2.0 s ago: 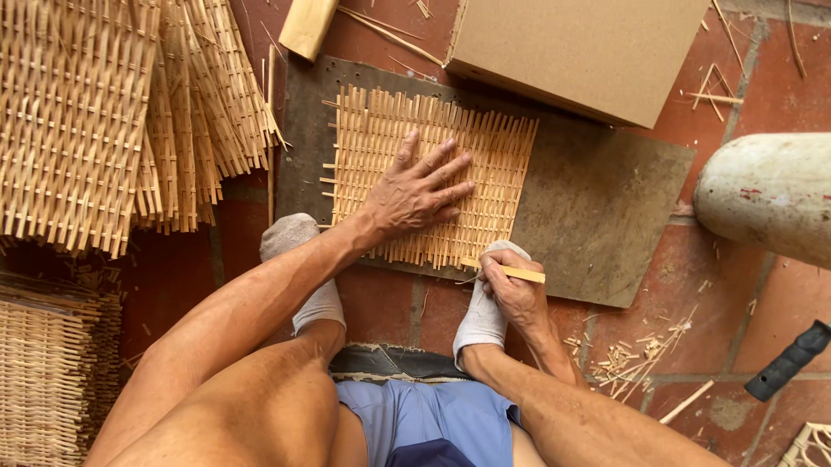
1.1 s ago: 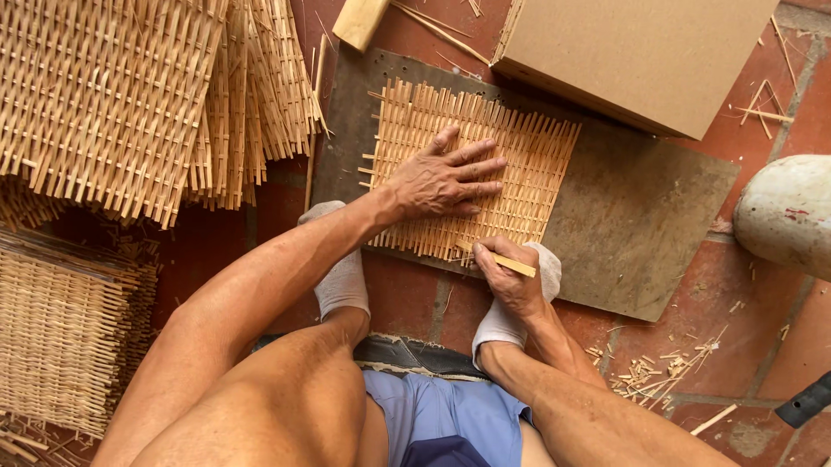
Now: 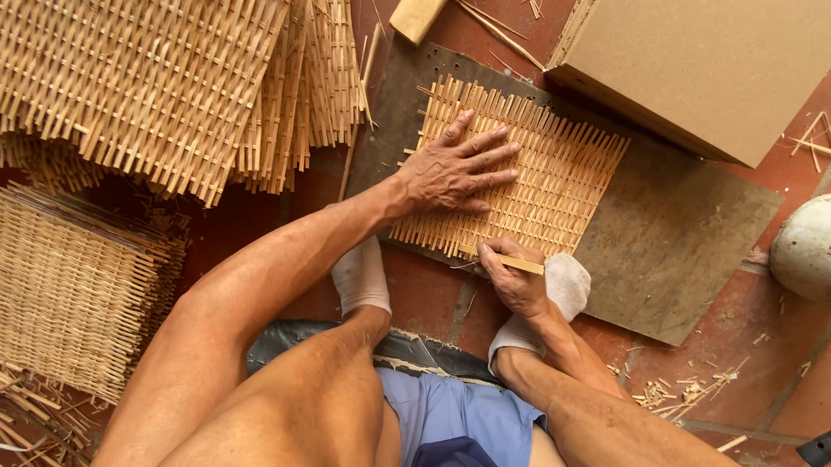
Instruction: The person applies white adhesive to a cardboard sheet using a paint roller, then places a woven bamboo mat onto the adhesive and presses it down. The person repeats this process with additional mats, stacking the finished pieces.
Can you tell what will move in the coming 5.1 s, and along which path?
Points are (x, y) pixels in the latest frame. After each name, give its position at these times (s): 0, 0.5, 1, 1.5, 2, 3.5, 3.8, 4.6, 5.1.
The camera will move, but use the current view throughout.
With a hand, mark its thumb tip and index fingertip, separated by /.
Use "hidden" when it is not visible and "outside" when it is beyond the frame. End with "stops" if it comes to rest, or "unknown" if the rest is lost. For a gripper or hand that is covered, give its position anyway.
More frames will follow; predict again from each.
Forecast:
small flat bamboo stick: (509, 261) (479, 247) (591, 321) (585, 324) (653, 296) (616, 302) stops
paint roller with black handle: (818, 451) (818, 451) (818, 451) (818, 451) (818, 451) outside outside outside outside
left hand: (488, 218)/(521, 171) (482, 219)/(518, 173) (535, 246)/(561, 203) (531, 251)/(562, 217) (516, 247)/(542, 220) (426, 227)/(442, 206) (430, 229)/(446, 206) (423, 239)/(440, 212) (427, 248)/(442, 224)
right hand: (484, 249)/(481, 250) (456, 236)/(453, 238) (561, 301)/(556, 301) (551, 299)/(547, 302) (608, 276)/(609, 298) outside outside outside outside

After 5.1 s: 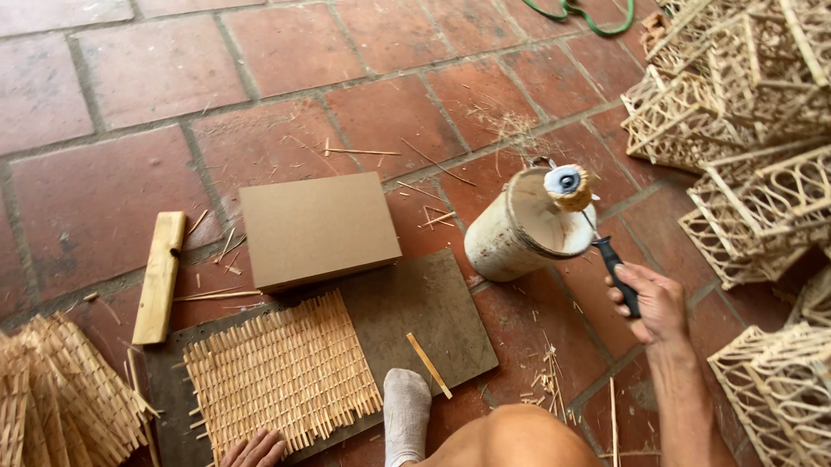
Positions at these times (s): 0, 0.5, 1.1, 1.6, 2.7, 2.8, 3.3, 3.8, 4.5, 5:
paint roller with black handle: (593, 233) (410, 179) (294, 196) (350, 187) (307, 161) (355, 152) (341, 189) (401, 191) (359, 223) (396, 249)
left hand: (294, 452)/(293, 421) (287, 446)/(276, 418) (286, 457)/(273, 428) (284, 465)/(271, 437) outside/(275, 447) outside/(277, 446) (286, 462)/(276, 438) (285, 458)/(274, 433) (281, 450)/(273, 428) (278, 456)/(274, 436)
right hand: (622, 268)/(613, 264) (476, 209)/(471, 201) (355, 213)/(348, 198) (400, 196)/(393, 183) (355, 153)/(347, 150) (399, 145)/(392, 140) (392, 189)/(383, 181) (452, 190)/(446, 181) (416, 220)/(408, 213) (428, 295)/(429, 276)

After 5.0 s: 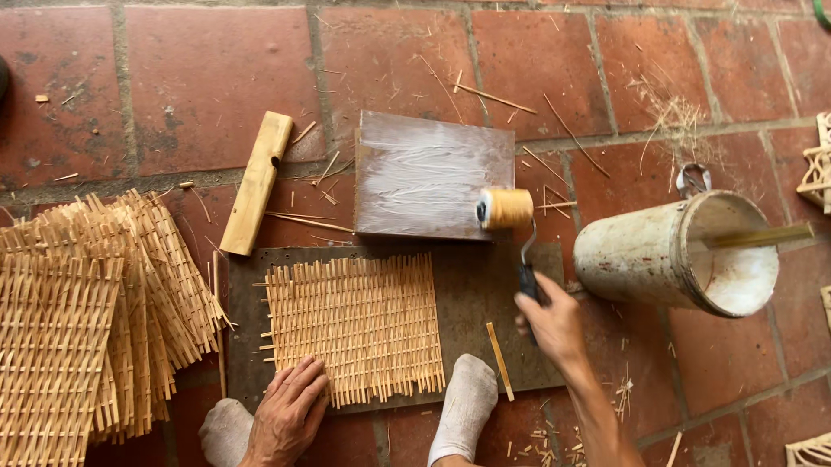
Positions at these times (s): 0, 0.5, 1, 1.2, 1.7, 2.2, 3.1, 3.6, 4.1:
paint roller with black handle: (523, 246) (533, 257) (413, 197) (395, 137) (445, 237) (508, 209) (529, 158) (430, 130) (560, 128)
left hand: (324, 396)/(324, 375) (324, 395)/(324, 375) (328, 385)/(327, 367) (331, 385)/(330, 367) (335, 379)/(334, 362) (331, 386)/(331, 370) (326, 390)/(327, 374) stops
right hand: (521, 294)/(526, 270) (533, 304)/(537, 274) (420, 241)/(423, 218) (396, 185)/(394, 184) (455, 291)/(460, 260) (558, 220)/(546, 204) (560, 163)/(561, 152) (466, 130)/(473, 126) (589, 126)/(602, 125)

